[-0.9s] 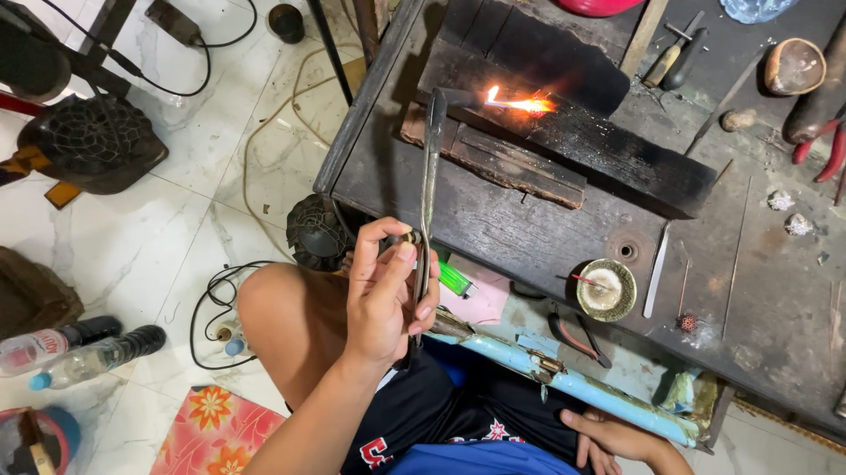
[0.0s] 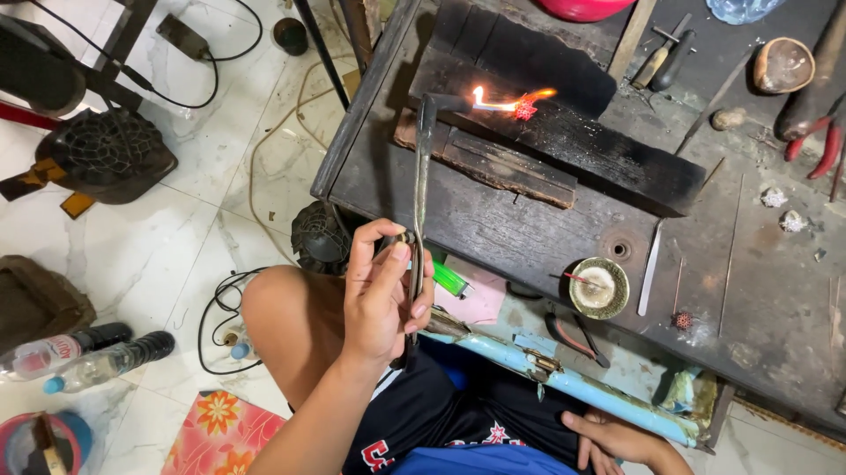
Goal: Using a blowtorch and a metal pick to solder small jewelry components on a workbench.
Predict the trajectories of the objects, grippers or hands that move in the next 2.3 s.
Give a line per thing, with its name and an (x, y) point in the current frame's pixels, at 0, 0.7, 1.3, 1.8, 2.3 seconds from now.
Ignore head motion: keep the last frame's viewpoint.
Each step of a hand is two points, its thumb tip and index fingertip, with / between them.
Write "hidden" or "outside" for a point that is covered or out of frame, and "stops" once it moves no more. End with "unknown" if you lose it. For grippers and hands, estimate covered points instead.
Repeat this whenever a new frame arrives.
metal blowtorch: (419, 222) (397, 221) (402, 221) (408, 221) (412, 218)
left hand: (401, 249)/(401, 237) (378, 262)/(378, 247) (382, 264)/(382, 248) (390, 262)/(388, 248) (393, 258)/(392, 244)

